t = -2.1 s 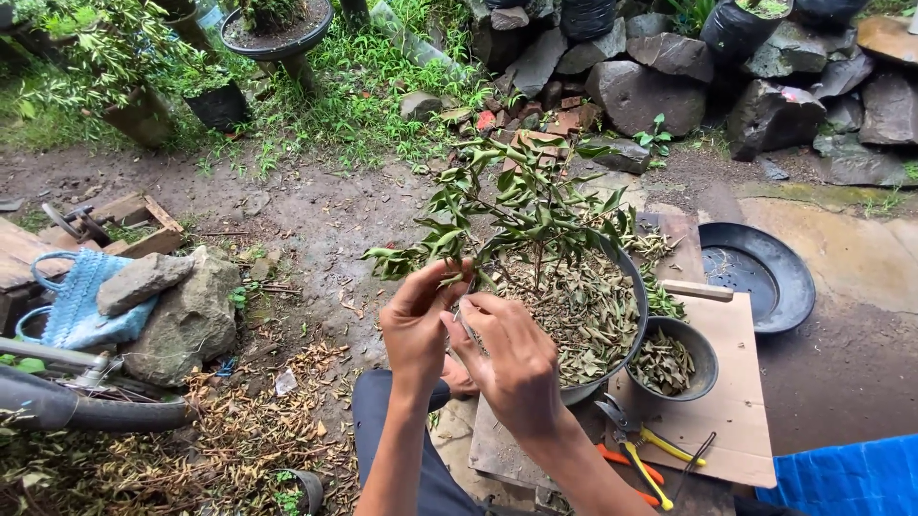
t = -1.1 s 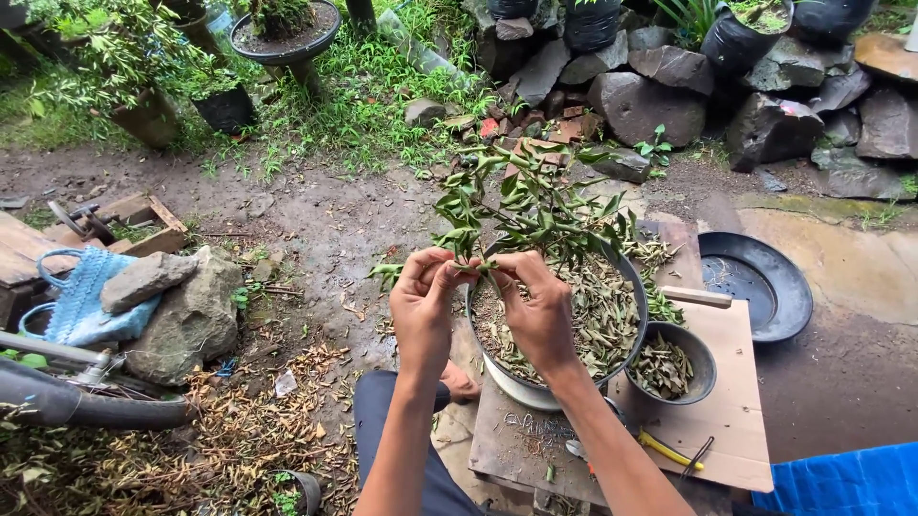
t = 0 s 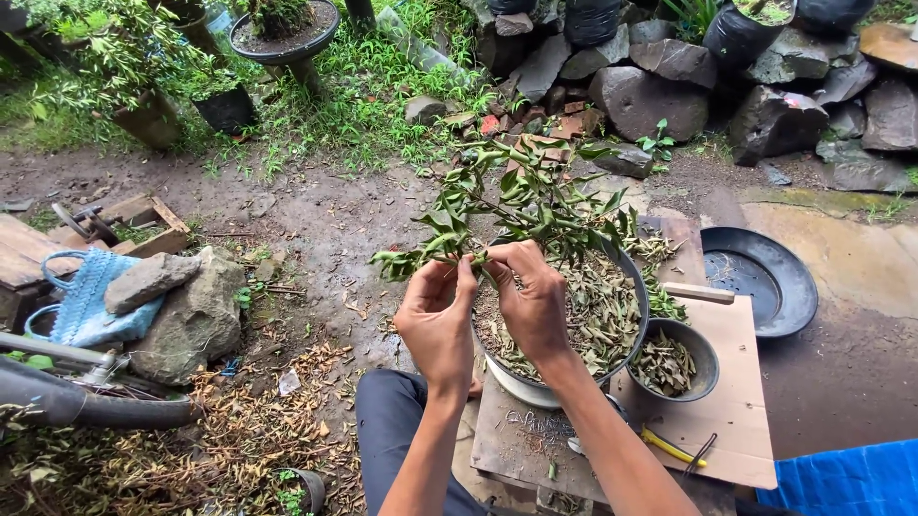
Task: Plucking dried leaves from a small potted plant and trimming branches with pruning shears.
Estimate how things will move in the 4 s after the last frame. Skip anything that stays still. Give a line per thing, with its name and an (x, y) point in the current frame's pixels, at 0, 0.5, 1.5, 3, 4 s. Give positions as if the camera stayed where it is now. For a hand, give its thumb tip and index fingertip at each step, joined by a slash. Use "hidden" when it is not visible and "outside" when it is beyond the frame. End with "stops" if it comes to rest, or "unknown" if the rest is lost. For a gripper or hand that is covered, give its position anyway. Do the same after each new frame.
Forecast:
left hand: (474, 265)/(458, 257) (476, 266)/(465, 258) (473, 268)/(471, 252) (489, 296)/(462, 244) (459, 275)/(467, 265)

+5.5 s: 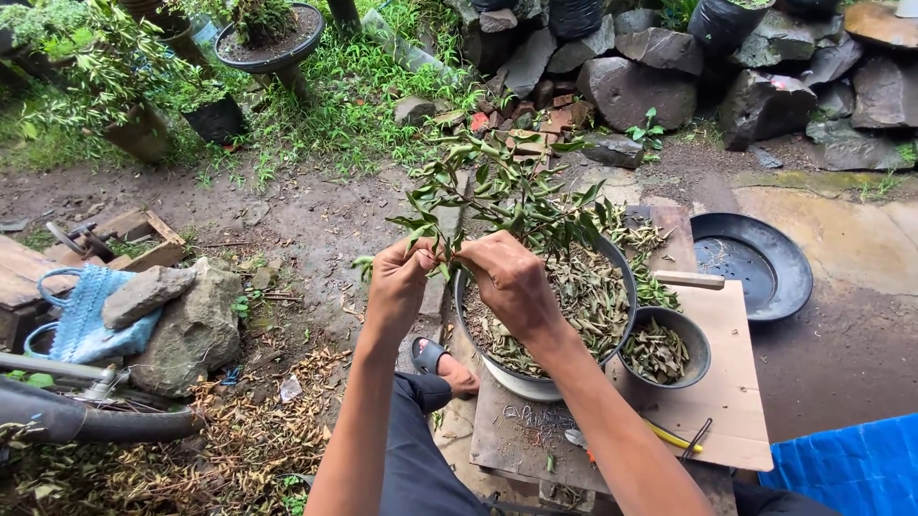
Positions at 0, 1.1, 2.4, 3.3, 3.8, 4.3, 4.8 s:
left hand: (432, 252)/(437, 256) (457, 279)/(460, 271) (493, 299)/(488, 294) (450, 310)/(440, 294) (468, 326)/(456, 306) (462, 268)/(468, 254) (541, 323)/(515, 273)
right hand: (466, 258)/(458, 258) (484, 266)/(479, 262) (490, 274)/(484, 264) (500, 289)/(504, 260) (626, 263)/(629, 250) (611, 262)/(629, 257) (607, 289)/(644, 284)

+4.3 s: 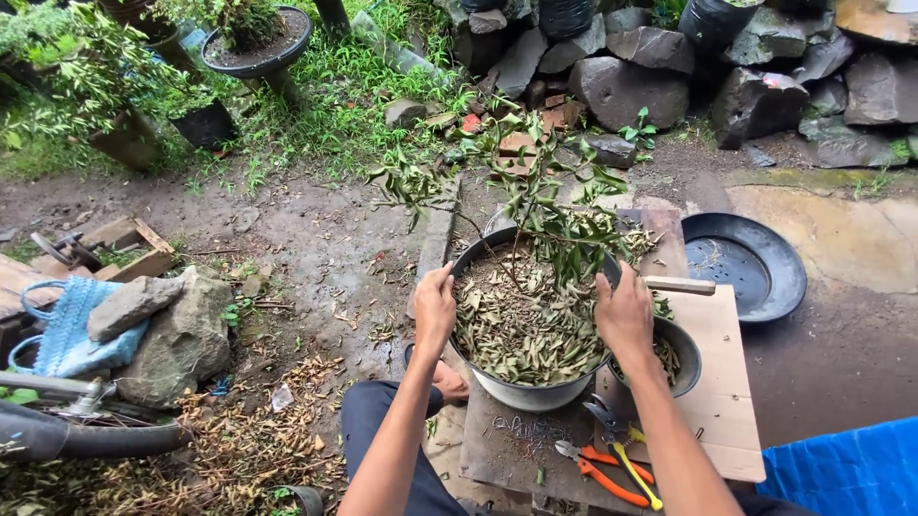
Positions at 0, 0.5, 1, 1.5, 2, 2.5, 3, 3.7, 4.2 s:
left hand: (447, 278)/(453, 264) (526, 336)/(500, 285) (486, 288)/(489, 268) (483, 290)/(494, 276) (497, 297)/(497, 284) (514, 326)/(504, 291) (506, 310)/(506, 294) (513, 321)/(511, 295) (520, 336)/(506, 287)
right hand: (598, 273)/(617, 266) (594, 301)/(632, 295) (508, 336)/(503, 302) (488, 341)/(506, 293) (504, 353)/(514, 299) (524, 313)/(529, 288) (537, 330)/(533, 306) (537, 319)/(543, 296) (540, 336)/(546, 296)

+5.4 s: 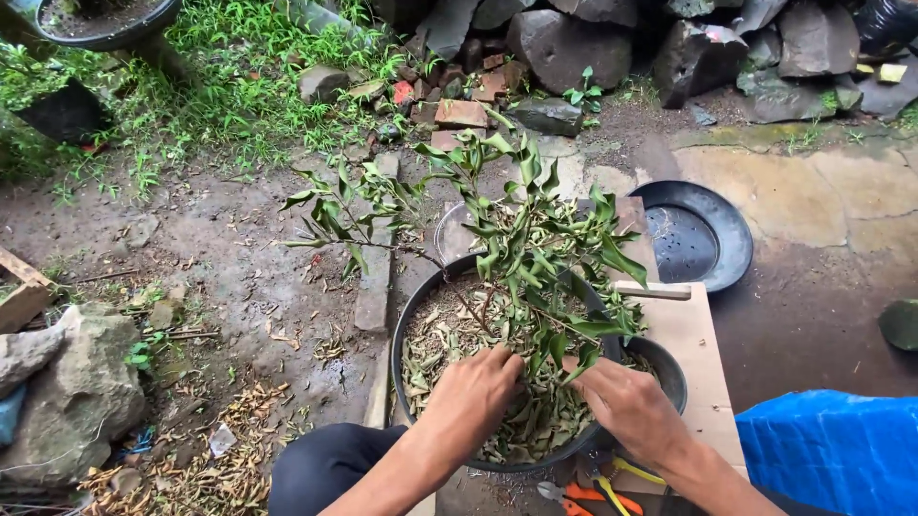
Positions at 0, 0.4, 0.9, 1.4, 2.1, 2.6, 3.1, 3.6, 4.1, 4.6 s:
left hand: (517, 387)/(510, 370) (526, 413)/(527, 360) (530, 387)/(518, 378) (507, 390)/(509, 359) (459, 384)/(453, 335) (449, 425)/(468, 343) (442, 403)/(461, 384) (495, 389)/(494, 377) (514, 409)/(520, 356) (500, 399)/(520, 384)
right hand: (575, 391)/(563, 366) (569, 391)/(561, 370) (650, 376)/(633, 357) (579, 400)/(577, 367) (530, 432)/(512, 382) (554, 404)/(515, 387) (524, 410)/(509, 363) (558, 389)/(536, 358) (557, 386)/(552, 366) (572, 392)/(563, 376)

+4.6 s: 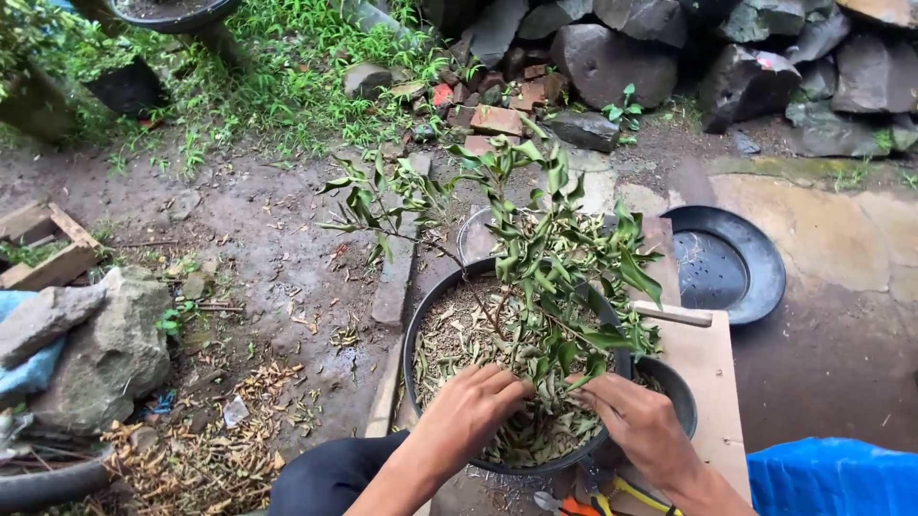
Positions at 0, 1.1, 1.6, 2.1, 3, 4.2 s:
left hand: (509, 403)/(530, 390) (522, 402)/(516, 395) (492, 403)/(500, 382) (511, 430)/(511, 380) (419, 332)/(409, 353) (489, 394)/(496, 360)
right hand: (581, 405)/(574, 388) (557, 428)/(559, 384) (536, 420)/(532, 375) (554, 409)/(530, 390) (642, 394)/(631, 362) (525, 439)/(518, 374)

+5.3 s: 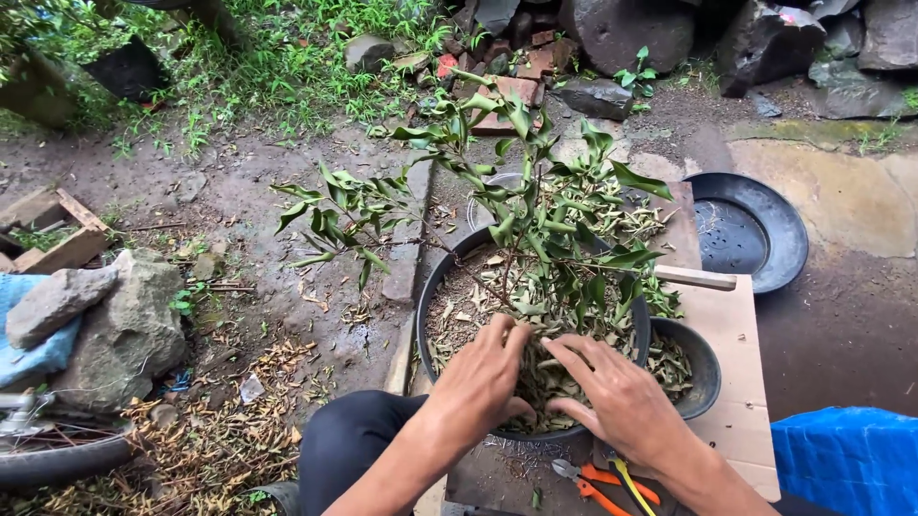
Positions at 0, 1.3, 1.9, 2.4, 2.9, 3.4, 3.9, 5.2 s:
left hand: (528, 413)/(525, 329) (538, 355)/(536, 336) (506, 356)/(533, 341) (539, 362)/(541, 335) (525, 365)/(529, 341) (509, 368)/(517, 346) (519, 390)/(500, 339) (499, 414)/(481, 358)
right hand: (548, 406)/(547, 339) (587, 360)/(583, 323) (643, 347)/(642, 307) (697, 359)/(682, 324) (571, 381)/(548, 339) (550, 380)/(543, 332) (564, 370)/(559, 327) (562, 386)/(562, 332)

